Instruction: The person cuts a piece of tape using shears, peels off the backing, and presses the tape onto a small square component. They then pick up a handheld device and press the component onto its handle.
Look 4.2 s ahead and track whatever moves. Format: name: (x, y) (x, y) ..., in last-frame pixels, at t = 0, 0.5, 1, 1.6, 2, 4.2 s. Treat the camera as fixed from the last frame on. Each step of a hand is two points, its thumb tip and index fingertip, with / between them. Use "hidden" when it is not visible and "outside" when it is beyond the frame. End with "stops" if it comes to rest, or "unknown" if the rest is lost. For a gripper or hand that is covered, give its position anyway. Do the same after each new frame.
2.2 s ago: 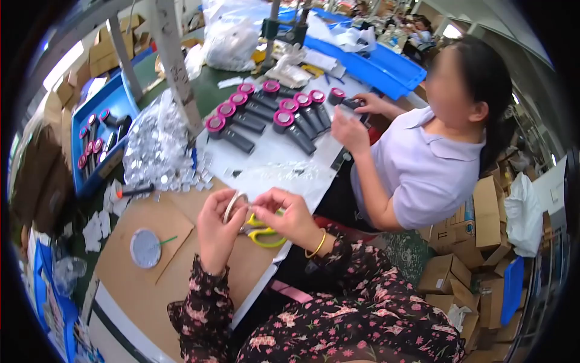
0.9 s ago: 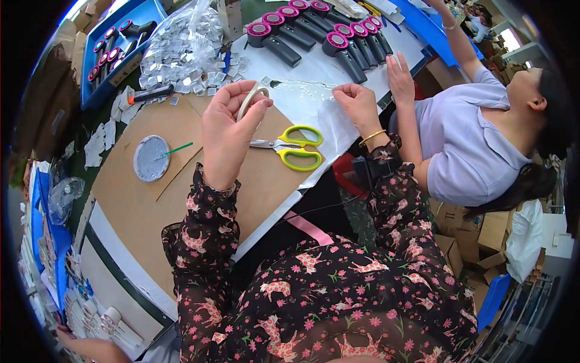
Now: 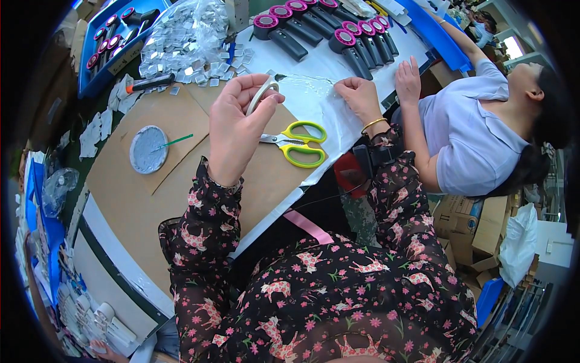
thin white tape roll: (262, 97) (263, 99) (277, 102) (276, 100) (272, 95) hidden
yellow-handled scissors: (292, 142) (292, 142) (292, 142) (287, 136) (300, 135) (324, 143)
left hand: (273, 95)/(266, 80) (274, 96)/(267, 80) (281, 91)/(283, 83) (278, 87)/(281, 80) (272, 84)/(275, 78) unknown
right hand: (335, 87)/(337, 87) (337, 86)/(336, 87) (341, 96)/(338, 93) (299, 153)/(301, 129) (307, 149)/(310, 132) (314, 160)/(320, 144)

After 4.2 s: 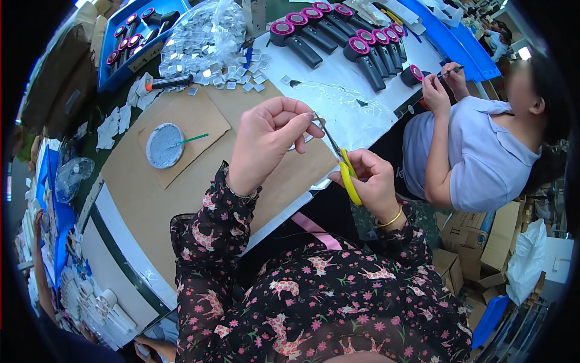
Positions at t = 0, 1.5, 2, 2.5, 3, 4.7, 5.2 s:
thin white tape roll: hidden (297, 133) (292, 112) (278, 108) (276, 102) (284, 108) (284, 109)
yellow-handled scissors: (343, 163) (338, 161) (342, 143) (340, 144) (331, 148) (318, 153) (318, 153)
right hand: (333, 176)/(340, 161) (328, 169)/(334, 160) (341, 153)/(353, 141) (340, 156)/(356, 140) (333, 160)/(346, 142) (357, 103)/(358, 102) (354, 104)/(356, 102)

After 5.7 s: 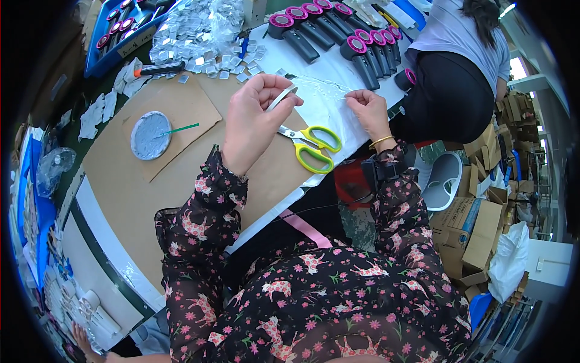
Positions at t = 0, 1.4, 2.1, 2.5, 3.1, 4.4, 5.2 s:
thin white tape roll: hidden (296, 109) (313, 124) (323, 128) (325, 138) (300, 112) (299, 111)
yellow-handled scissors: (306, 142) (306, 142) (306, 142) (306, 142) (306, 142) (308, 140) (341, 148)
right hand: (347, 99)/(347, 98) (338, 114)/(338, 112) (339, 128)/(337, 125) (342, 128)/(340, 124) (338, 133)/(337, 130) (313, 156)/(322, 135) (331, 168)/(321, 161)

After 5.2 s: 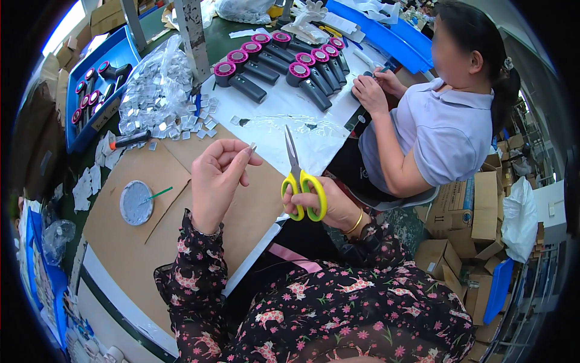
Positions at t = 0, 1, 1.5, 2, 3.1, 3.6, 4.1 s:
thin white tape roll: (248, 156) (257, 170) (258, 171) (257, 174) (238, 154) (233, 148) (233, 150)
yellow-handled scissors: (298, 179) (298, 192) (298, 193) (298, 193) (296, 182) (286, 182) (272, 181)
left hand: (247, 148)/(250, 147) (258, 157)/(260, 156) (257, 158)/(260, 157) (257, 158)/(260, 158) (252, 157)/(245, 141) (246, 150)/(237, 135) (246, 149)/(236, 136)

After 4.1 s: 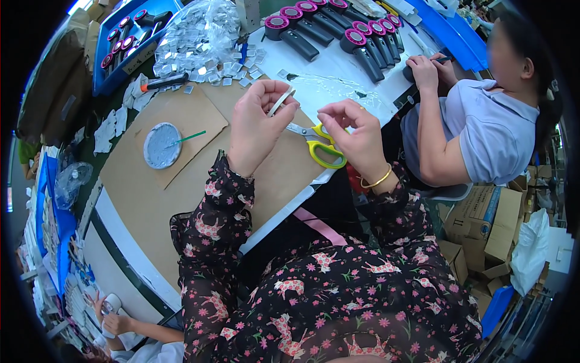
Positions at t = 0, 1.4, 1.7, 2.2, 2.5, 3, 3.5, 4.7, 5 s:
thin white tape roll: (281, 102) (271, 95) (272, 95) (274, 95) (272, 97) (275, 96) (276, 96) (283, 95) (295, 104)
yellow-handled scissors: (317, 141) (317, 141) (317, 141) (317, 141) (317, 141) (317, 141) (317, 141) (325, 146) (343, 153)
left hand: (295, 103)/(286, 88) (283, 92)/(275, 80) (284, 93)/(276, 81) (285, 94)/(279, 83) (283, 94)/(279, 85) (285, 93)/(278, 84) (286, 93)/(280, 84) (283, 87)/(287, 85) (295, 94)/(298, 94)
right hand: (322, 122)/(323, 114) (303, 132)/(306, 129) (301, 132)/(304, 128) (355, 90)/(355, 90) (357, 91)/(357, 91) (360, 89)/(360, 90) (359, 88)/(360, 90) (340, 149)/(340, 137) (344, 160)/(343, 148)

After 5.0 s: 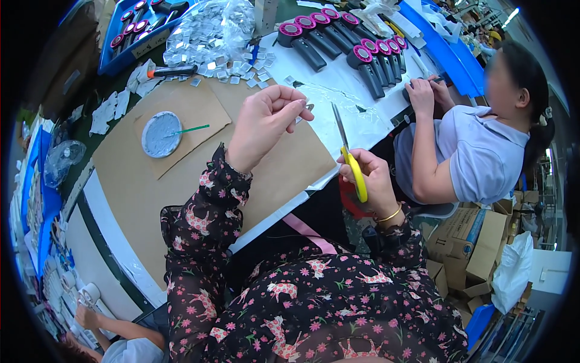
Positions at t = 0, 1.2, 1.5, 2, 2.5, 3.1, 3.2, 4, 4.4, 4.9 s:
thin white tape roll: (300, 110) (303, 132) (302, 132) (302, 131) (302, 130) (300, 132) (301, 131) (289, 109) (291, 108) (280, 99)
yellow-handled scissors: (349, 159) (346, 152) (347, 151) (345, 151) (343, 156) (341, 158) (341, 158) (338, 155) (338, 156) (327, 149)
left hand: (302, 100)/(304, 101) (311, 111)/(313, 113) (310, 110)/(313, 112) (309, 111)/(312, 112) (309, 112)/(311, 111) (308, 113)/(311, 112) (309, 113)/(312, 112) (301, 114)/(298, 98) (299, 113)/(299, 100) (287, 97)/(281, 84)
right hand: (340, 170)/(339, 159) (347, 162)/(357, 149) (346, 161)/(357, 149) (341, 162)/(354, 150) (338, 165)/(347, 153) (336, 167)/(343, 156) (335, 167)/(344, 159) (334, 167)/(350, 154) (337, 166)/(350, 152) (328, 163)/(340, 149)

